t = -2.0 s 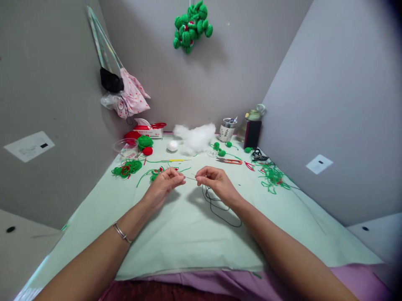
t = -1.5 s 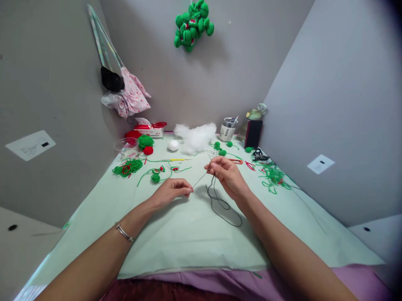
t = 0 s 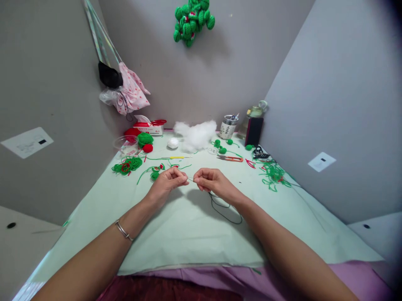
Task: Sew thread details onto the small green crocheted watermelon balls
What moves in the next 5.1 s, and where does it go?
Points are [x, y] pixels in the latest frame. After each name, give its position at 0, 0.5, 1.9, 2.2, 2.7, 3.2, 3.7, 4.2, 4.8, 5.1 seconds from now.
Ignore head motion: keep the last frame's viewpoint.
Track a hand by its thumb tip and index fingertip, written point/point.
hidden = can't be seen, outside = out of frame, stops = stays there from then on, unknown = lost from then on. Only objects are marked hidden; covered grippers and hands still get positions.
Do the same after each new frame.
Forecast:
small green crocheted ball: [222, 150] [222, 150] [222, 150] [222, 150] [222, 150] [203, 157] [185, 173] [180, 168] [182, 170] [186, 175]
black thread with needle: [220, 207] [218, 202] [219, 204] [218, 196] [218, 188] [213, 190] [209, 198] [209, 198] [210, 201] [211, 204]
left hand: [187, 177]/[181, 180] [188, 180]/[186, 186] [181, 171]/[173, 171] [180, 170]/[179, 168] [184, 175]/[187, 176] [183, 173]/[183, 169] [185, 171]/[185, 169] [179, 166]/[182, 164] [182, 168]/[184, 167] [187, 174]/[189, 169]
right hand: [195, 179]/[197, 183] [205, 166]/[205, 168] [196, 177]/[198, 182] [215, 159]/[212, 160] [224, 152]/[223, 152] [207, 156]/[207, 168] [193, 173]/[190, 177] [196, 175]/[196, 178] [194, 179]/[195, 185] [193, 180]/[194, 184]

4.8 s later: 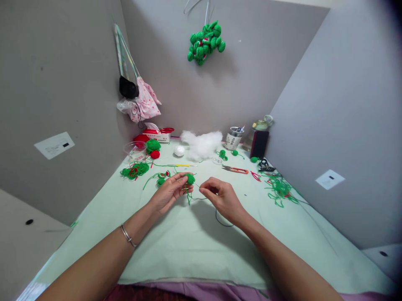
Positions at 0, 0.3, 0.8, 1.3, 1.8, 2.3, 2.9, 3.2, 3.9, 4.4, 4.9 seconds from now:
small green crocheted ball: [190, 179] [194, 184] [197, 179] [192, 183] [194, 185] [195, 190] [195, 191] [191, 190] [191, 194] [189, 189] [190, 187]
black thread with needle: [216, 212] [216, 215] [215, 210] [216, 213] [215, 213] [214, 214] [215, 215] [215, 216] [196, 209] [208, 180] [204, 195]
left hand: [189, 177]/[191, 176] [194, 183]/[196, 178] [175, 164]/[169, 177] [193, 184]/[191, 177] [197, 190]/[193, 180] [200, 196]/[199, 187] [200, 196]/[200, 189] [196, 196]/[196, 191] [194, 199]/[194, 195] [191, 184]/[197, 181] [190, 178]/[198, 184]
right hand: [201, 189]/[201, 194] [200, 189]/[201, 194] [202, 185]/[204, 189] [200, 190]/[197, 192] [200, 189]/[200, 193] [199, 193]/[197, 190] [198, 195]/[195, 192] [199, 193]/[194, 189] [194, 190]/[191, 193] [245, 157]/[251, 165] [214, 172]/[210, 175]

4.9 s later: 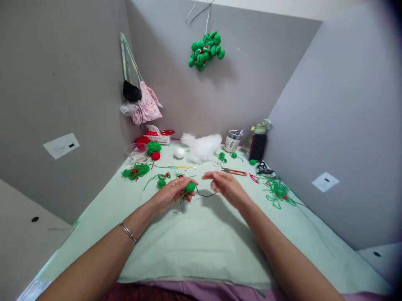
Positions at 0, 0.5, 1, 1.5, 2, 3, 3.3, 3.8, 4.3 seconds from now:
black thread with needle: [204, 196] [216, 174] [221, 171] [215, 178] [215, 178] [211, 207] [213, 207] [214, 202] [197, 209]
left hand: [190, 179]/[198, 184] [187, 176]/[193, 181] [187, 176]/[193, 179] [191, 179]/[192, 185] [194, 183]/[191, 190] [192, 182]/[199, 185] [192, 184]/[201, 184] [199, 194]/[200, 189] [193, 186]/[193, 177]
right hand: [214, 173]/[210, 176] [220, 172]/[218, 179] [236, 165]/[232, 169] [197, 186]/[196, 183] [195, 189]/[194, 190] [201, 187]/[199, 197] [206, 188]/[205, 198] [209, 179]/[210, 185] [200, 197]/[192, 201]

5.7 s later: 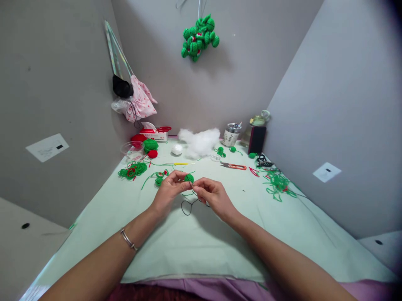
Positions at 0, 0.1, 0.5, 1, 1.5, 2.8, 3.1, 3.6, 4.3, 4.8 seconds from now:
small green crocheted ball: [189, 179] [189, 179] [188, 180] [189, 179] [190, 180] [193, 187] [192, 185] stops
black thread with needle: [189, 206] [189, 205] [189, 205] [189, 205] [190, 205] [213, 181] [202, 192] [194, 201] [211, 179] [216, 187]
left hand: [192, 182]/[186, 178] [192, 182]/[186, 178] [193, 184]/[186, 179] [193, 183]/[185, 178] [194, 184]/[187, 180] [197, 191]/[199, 185] [197, 189]/[198, 183] [195, 187]/[196, 181] [193, 188]/[195, 184] [193, 189]/[197, 181]
right hand: [193, 187]/[193, 190] [193, 187]/[193, 190] [191, 187]/[193, 190] [194, 188]/[190, 189] [196, 188]/[192, 190] [276, 145]/[283, 151] [221, 169]/[218, 170] [201, 186]/[197, 194] [223, 164]/[226, 170] [234, 160]/[230, 164]

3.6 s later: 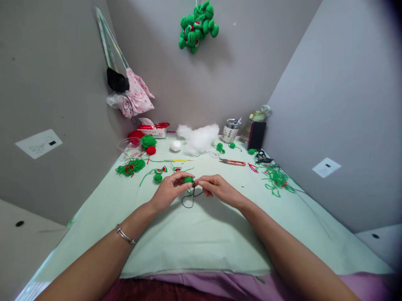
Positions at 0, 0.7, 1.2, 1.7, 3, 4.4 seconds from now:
small green crocheted ball: [188, 181] [186, 180] [189, 180] [191, 184] [191, 180] [178, 166]
black thread with needle: [192, 196] [209, 175] [214, 182] [206, 186] [201, 195] [221, 216]
left hand: [192, 183]/[194, 177] [190, 184]/[193, 179] [190, 185]/[194, 177] [192, 187]/[194, 182] [193, 187]/[193, 177] [176, 169]/[178, 161]
right hand: [199, 181]/[195, 190] [221, 160]/[224, 166] [232, 155]/[228, 159] [203, 178]/[204, 183] [198, 181]/[196, 188] [243, 162]/[241, 169]

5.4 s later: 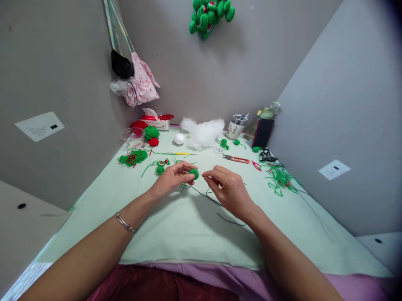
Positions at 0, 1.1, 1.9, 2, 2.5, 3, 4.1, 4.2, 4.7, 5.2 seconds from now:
small green crocheted ball: [193, 173] [195, 179] [195, 181] [194, 180] [185, 173] [184, 166] [191, 166] [193, 168] [199, 171] [198, 171]
black thread with needle: [214, 201] [218, 203] [220, 216] [214, 200] [218, 208] [224, 218] [208, 202] stops
left hand: [194, 175]/[197, 169] [200, 182]/[193, 176] [201, 185]/[195, 181] [200, 184]/[195, 179] [189, 176]/[184, 172] [189, 168]/[190, 162] [191, 169]/[190, 162] [193, 171]/[192, 164] [182, 159]/[181, 170] [192, 174]/[190, 158]

